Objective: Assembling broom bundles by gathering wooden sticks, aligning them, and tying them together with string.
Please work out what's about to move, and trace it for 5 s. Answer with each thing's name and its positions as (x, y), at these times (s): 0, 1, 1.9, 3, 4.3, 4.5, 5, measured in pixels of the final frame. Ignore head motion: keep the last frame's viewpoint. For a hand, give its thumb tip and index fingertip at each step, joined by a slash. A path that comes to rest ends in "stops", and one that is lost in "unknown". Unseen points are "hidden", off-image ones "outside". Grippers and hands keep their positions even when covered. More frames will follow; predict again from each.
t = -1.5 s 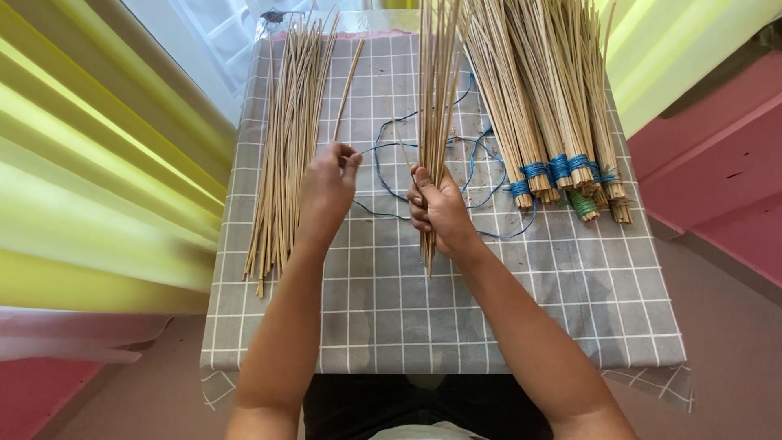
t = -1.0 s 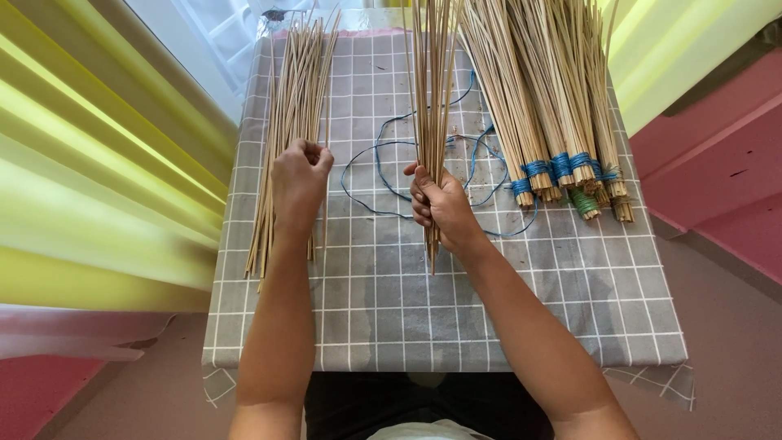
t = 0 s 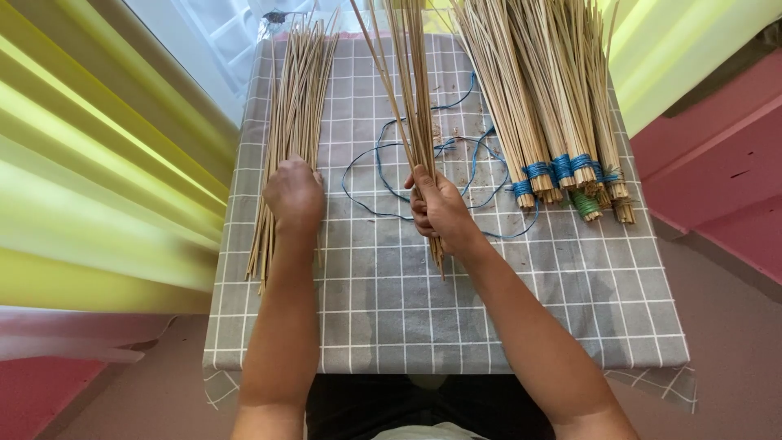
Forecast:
left hand: (317, 178)/(303, 179) (338, 160)/(334, 163) (309, 147)/(302, 146) (320, 171)/(305, 172) (313, 171)/(301, 172) (309, 167)/(301, 172) (328, 138)/(324, 135)

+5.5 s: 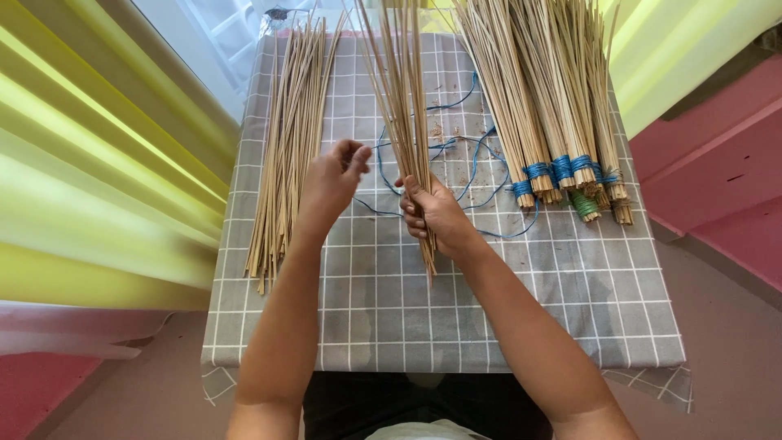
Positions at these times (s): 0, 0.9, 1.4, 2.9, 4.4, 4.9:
left hand: (370, 150)/(368, 156) (355, 146)/(355, 148) (338, 167)/(323, 172) (322, 178)/(307, 174) (322, 175)/(302, 170) (316, 172)/(304, 175)

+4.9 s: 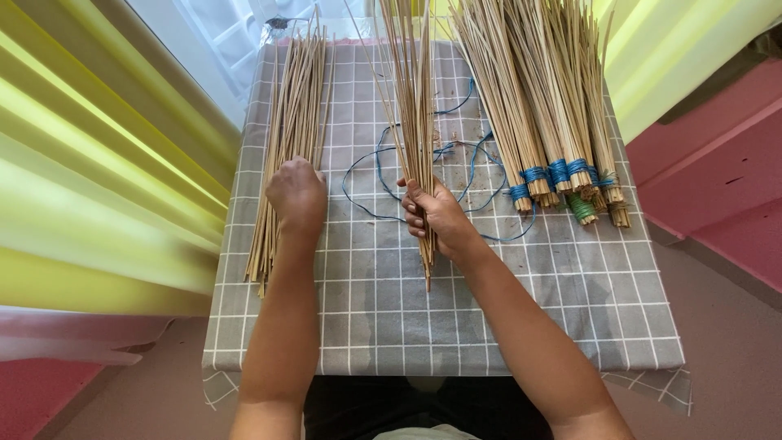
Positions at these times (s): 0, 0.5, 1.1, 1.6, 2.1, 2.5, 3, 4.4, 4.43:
thin wooden stick: hidden (327, 123) (327, 123) (354, 131) hidden hidden hidden hidden hidden
left hand: (317, 177)/(305, 181) (375, 158)/(373, 156) (323, 179)/(308, 178) (362, 153)/(358, 151) (321, 177)/(301, 170) (323, 164)/(315, 167) (395, 168)/(393, 164) (390, 149)/(389, 146) (390, 148)/(390, 145)

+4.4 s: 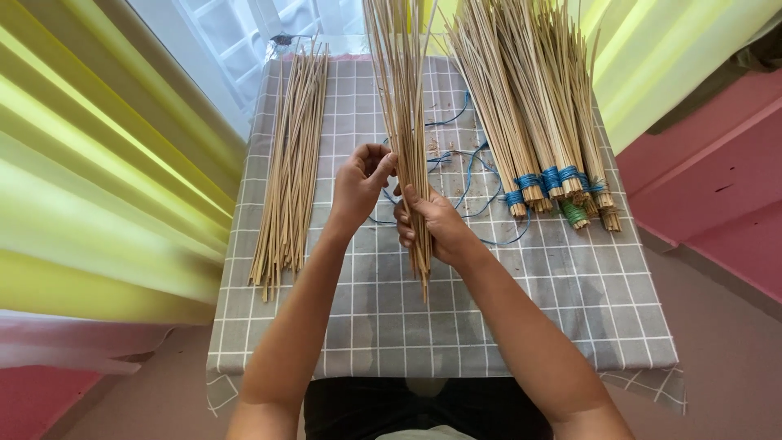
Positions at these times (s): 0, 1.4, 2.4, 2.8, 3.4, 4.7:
bundle of wooden sticks: (407, 132) (360, 136) (365, 136) (363, 127) (381, 127) (395, 108)
left hand: (393, 154)/(392, 152) (412, 169)/(398, 201) (411, 172)/(392, 206) (391, 155)/(386, 196) (413, 165)/(397, 205) (379, 211)/(368, 201)
right hand: (407, 183)/(396, 191) (354, 235)/(356, 222) (349, 239)/(357, 258) (358, 229)/(363, 240) (354, 225)/(361, 243) (427, 190)/(439, 214)

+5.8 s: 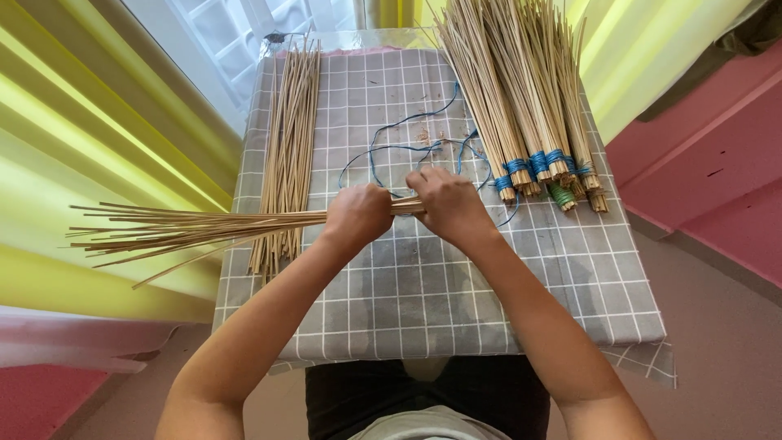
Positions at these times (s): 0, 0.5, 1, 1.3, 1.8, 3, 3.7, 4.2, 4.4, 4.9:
bundle of wooden sticks: (257, 224) (252, 225) (230, 213) (230, 190) (225, 176) (299, 213) (240, 211) (275, 209) (294, 188) (252, 221)
blue string: (367, 152) (367, 152) (367, 152) (367, 152) (423, 211) (434, 237) (426, 212) (444, 222) (431, 198) (407, 197)
left hand: (380, 212)/(373, 217) (388, 227)/(381, 217) (351, 174)/(343, 174) (360, 162)/(355, 156) (354, 140)/(349, 136) (438, 179)/(421, 172) (405, 185)/(381, 192) (436, 214)/(410, 203) (444, 160)/(412, 163) (402, 162)/(372, 173)
right hand: (416, 208)/(413, 187) (411, 214)/(420, 216) (473, 144)/(465, 129) (462, 150)/(453, 133) (470, 155)/(454, 162) (419, 181)/(416, 185) (416, 187)/(413, 185) (415, 171)/(413, 163) (418, 133)/(413, 125) (404, 184)/(400, 182)

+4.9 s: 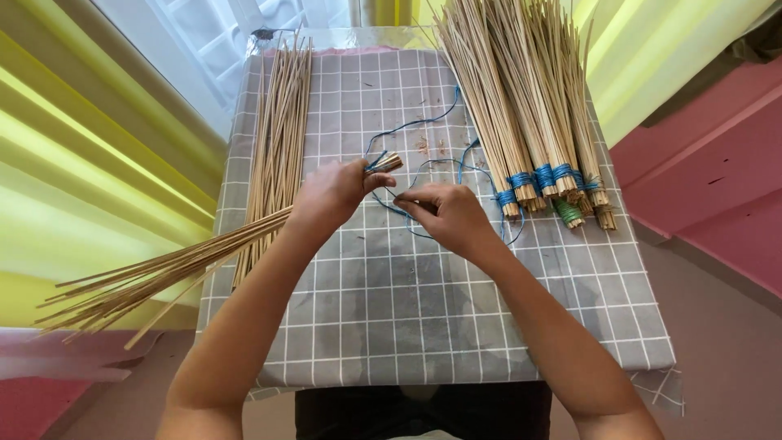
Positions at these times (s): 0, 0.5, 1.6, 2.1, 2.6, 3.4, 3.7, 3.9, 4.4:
bundle of wooden sticks: (232, 241) (257, 268) (233, 236) (269, 221) (266, 219) (297, 214) (277, 208) (252, 215) (260, 227)
blue string: (403, 213) (424, 237) (415, 204) (437, 204) (394, 142) (458, 207) (430, 179) (397, 150) (435, 201)
left hand: (398, 177)/(366, 186) (416, 236)/(394, 225) (417, 216)/(390, 207) (450, 222)/(420, 207) (397, 145)/(376, 138) (458, 208)/(440, 191) (426, 175)/(411, 162) (394, 148)/(375, 142) (430, 211)/(420, 193)
right hand: (401, 201)/(396, 198) (409, 205)/(399, 207) (423, 200)/(420, 201) (432, 170)/(430, 161) (400, 158)/(399, 158) (457, 171)/(458, 158) (434, 162)/(427, 152) (417, 168)/(410, 160) (444, 170)/(441, 164)

